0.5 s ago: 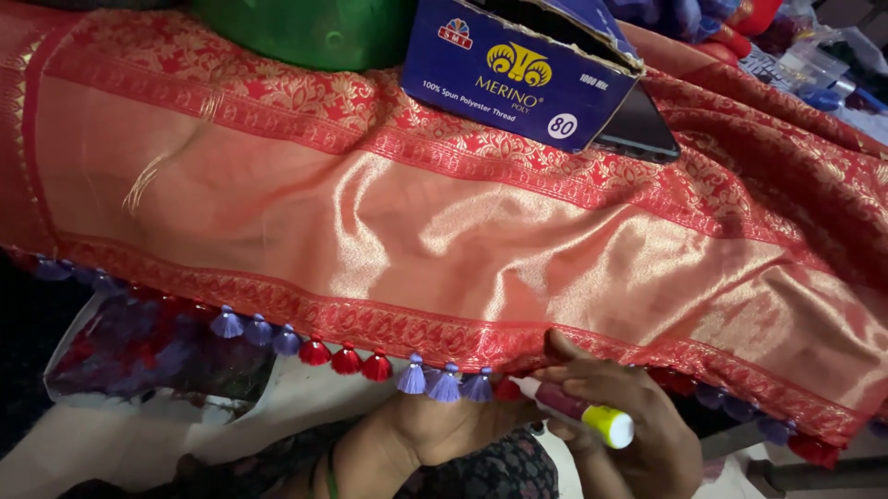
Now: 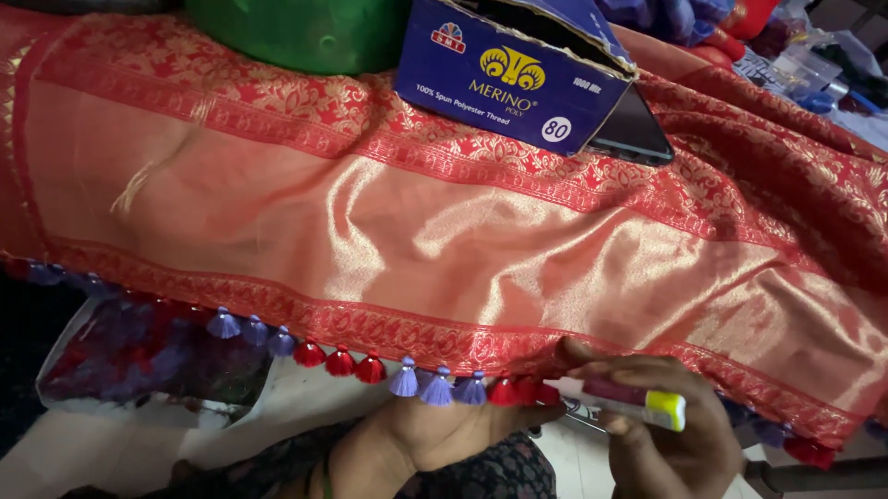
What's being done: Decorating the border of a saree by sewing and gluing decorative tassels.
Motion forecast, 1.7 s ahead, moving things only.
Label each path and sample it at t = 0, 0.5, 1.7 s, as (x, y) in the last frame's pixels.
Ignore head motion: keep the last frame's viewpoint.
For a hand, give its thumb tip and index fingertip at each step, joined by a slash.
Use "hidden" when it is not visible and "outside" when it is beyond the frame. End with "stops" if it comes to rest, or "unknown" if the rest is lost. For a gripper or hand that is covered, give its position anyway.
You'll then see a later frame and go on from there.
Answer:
glue tube with yellow end: (619, 398) (594, 406) (656, 404)
red and gold saree with tassels: (458, 238) (453, 237) (440, 223)
left hand: (498, 342)/(565, 349) (485, 338)/(566, 342) (457, 338)/(550, 340)
right hand: (600, 414)/(613, 384) (582, 413)/(600, 386) (643, 417)/(656, 387)

